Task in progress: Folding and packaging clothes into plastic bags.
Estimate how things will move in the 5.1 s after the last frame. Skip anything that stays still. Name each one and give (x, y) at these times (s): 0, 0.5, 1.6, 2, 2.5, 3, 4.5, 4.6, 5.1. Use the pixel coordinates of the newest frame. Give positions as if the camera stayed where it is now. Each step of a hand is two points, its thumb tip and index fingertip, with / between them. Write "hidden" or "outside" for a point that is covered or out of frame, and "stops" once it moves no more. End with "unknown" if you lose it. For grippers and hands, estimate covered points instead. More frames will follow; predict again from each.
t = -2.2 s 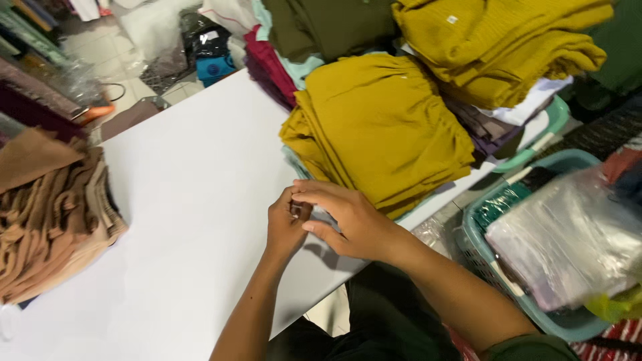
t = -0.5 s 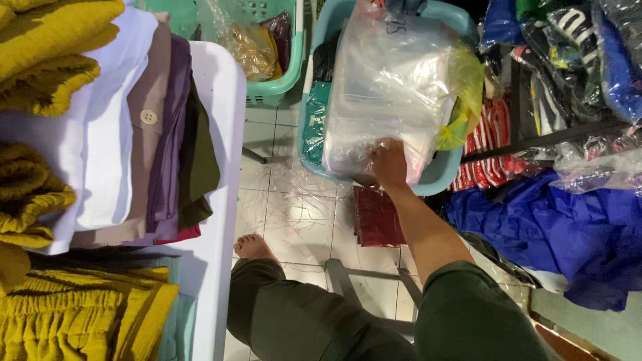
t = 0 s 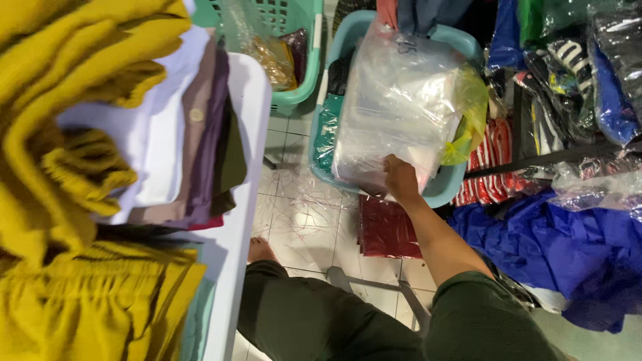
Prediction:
clear plastic bag: (393, 120) (391, 133) outside outside outside outside stops
folded mustard yellow button shirt set: (90, 311) (90, 311) (90, 311) (90, 311) (90, 311) (90, 311) (45, 298) (56, 287) (52, 283)
right hand: (388, 170)/(386, 174) (362, 190)/(360, 178) outside outside outside outside outside outside outside

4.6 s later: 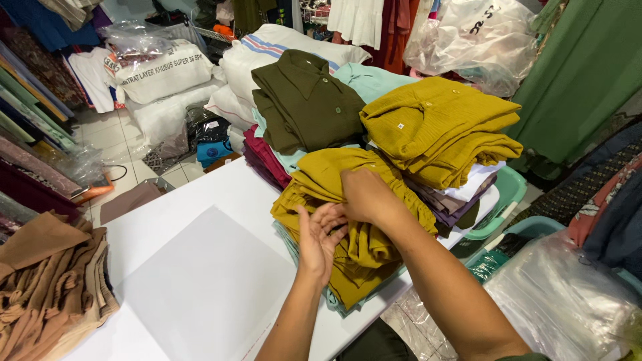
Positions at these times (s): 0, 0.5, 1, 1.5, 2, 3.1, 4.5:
folded mustard yellow button shirt set: (356, 201) (369, 196) (381, 188) (401, 168) (394, 174) (218, 302) (227, 304)
left hand: (296, 212)/(334, 208) (299, 212)/(322, 220) (319, 212)/(329, 212) (324, 206)/(337, 209) (331, 194)/(346, 204) (160, 319)/(131, 335) (150, 316)/(157, 329)
right hand: (339, 211)/(349, 183) (362, 196)/(364, 180) (379, 180)/(370, 163) (412, 153)/(403, 136) (409, 134)/(407, 148) (233, 264)/(240, 263) (247, 252)/(245, 268)

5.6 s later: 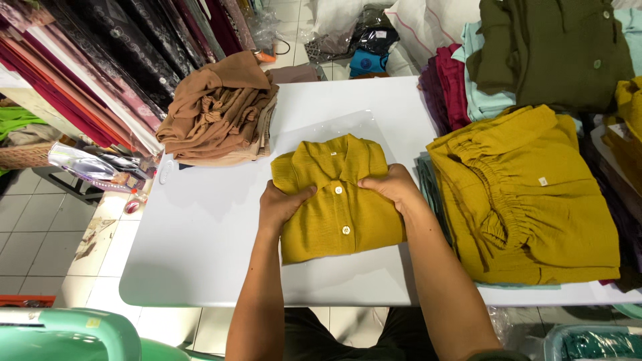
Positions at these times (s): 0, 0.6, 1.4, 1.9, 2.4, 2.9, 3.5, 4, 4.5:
clear plastic bag: (336, 183) (336, 183) (336, 183) (336, 183) (336, 183) (319, 157) (324, 141) (320, 139) (329, 133)
folded mustard yellow button shirt set: (338, 201) (342, 201) (335, 174) (340, 175) (364, 172) (401, 178) (386, 191) (372, 211) (365, 214)
left hand: (319, 194)/(288, 190) (322, 205)/(294, 204) (304, 173)/(343, 192) (328, 196)/(320, 187) (354, 258)/(345, 246) (324, 208)/(324, 205) (324, 200)/(321, 172) (308, 186)/(316, 165) (316, 196)/(328, 171)
right hand: (358, 188)/(368, 179) (363, 198)/(376, 197) (314, 189)/(354, 179) (342, 196)/(370, 171) (374, 184)/(375, 168) (415, 201)/(413, 178) (409, 219)/(405, 196) (399, 233)/(399, 218) (398, 231)/(388, 220)

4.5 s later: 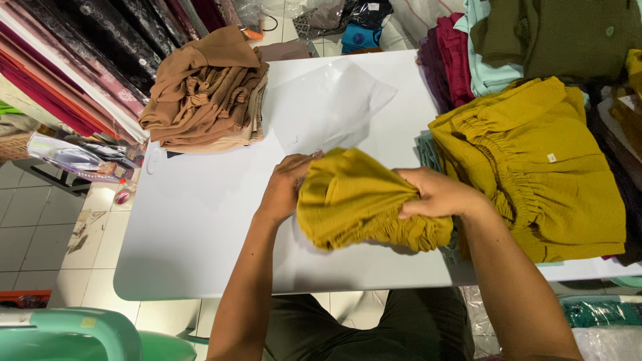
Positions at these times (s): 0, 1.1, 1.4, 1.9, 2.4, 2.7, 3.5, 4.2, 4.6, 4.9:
clear plastic bag: (326, 115) (330, 116) (330, 117) (328, 113) (345, 112) (352, 117) (328, 127) (335, 130) (342, 138) (337, 130)
folded mustard yellow button shirt set: (366, 201) (354, 163) (344, 162) (342, 156) (351, 156) (353, 153) (334, 159) (336, 163) (339, 166) (339, 153)
left hand: (313, 183)/(326, 156) (322, 188)/(344, 157) (321, 190)/(344, 157) (320, 192)/(339, 162) (329, 200)/(351, 172) (326, 193)/(347, 162) (317, 202)/(336, 173) (341, 208)/(319, 173) (313, 199)/(288, 180) (320, 190)/(307, 177)
right hand: (400, 217)/(390, 206) (369, 182)/(387, 154) (362, 187)/(378, 155) (365, 182)/(376, 154) (367, 169)/(373, 158) (365, 181)/(376, 161) (351, 168)/(372, 142) (375, 165)/(391, 154) (379, 171)/(397, 172) (380, 184)/(396, 175)

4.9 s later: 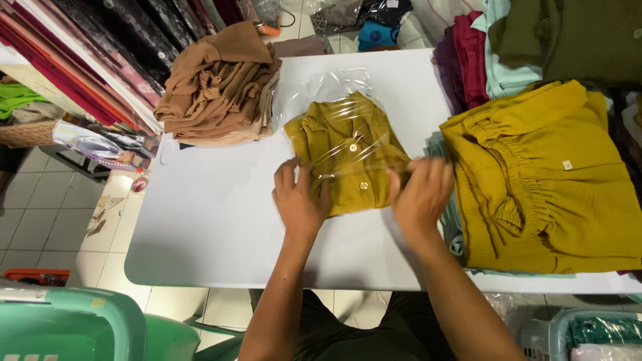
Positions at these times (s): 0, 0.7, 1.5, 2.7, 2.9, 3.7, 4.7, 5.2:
clear plastic bag: (339, 130) (333, 133) (349, 136) (339, 129) (342, 128) (334, 131) (340, 117) (343, 118)
folded mustard yellow button shirt set: (346, 153) (348, 157) (356, 157) (346, 145) (348, 146) (337, 152) (339, 120) (344, 123)
left hand: (326, 189)/(313, 176) (313, 173)/(316, 170) (301, 167)/(297, 175) (307, 160)/(307, 168) (316, 167)/(307, 169) (370, 198)/(375, 171) (366, 156)/(368, 133) (329, 178)/(320, 168)
right hand: (386, 186)/(403, 178) (312, 145)/(301, 134) (323, 160)/(312, 138) (322, 161)/(326, 128) (355, 177)/(375, 147) (401, 167)/(396, 164) (393, 169)/(390, 162) (403, 172)/(399, 159)

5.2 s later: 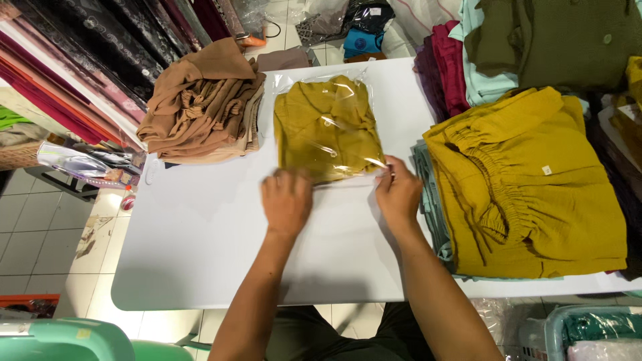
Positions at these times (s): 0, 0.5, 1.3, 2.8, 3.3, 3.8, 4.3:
clear plastic bag: (326, 125) (333, 131) (317, 137) (329, 146) (335, 149) (329, 156) (328, 156)
folded mustard yellow button shirt set: (327, 130) (332, 133) (317, 140) (330, 148) (335, 151) (329, 158) (330, 156)
left hand: (316, 187)/(306, 177) (301, 182)/(302, 180) (302, 189)/(304, 187) (273, 174)/(284, 181) (286, 170)/(288, 181) (284, 156)/(284, 165) (282, 161)/(280, 169)
right hand: (389, 176)/(385, 164) (327, 202)/(317, 188) (318, 160)/(324, 133) (316, 185)/(312, 161) (300, 211)/(294, 189) (325, 194)/(354, 157) (339, 189)/(359, 156)

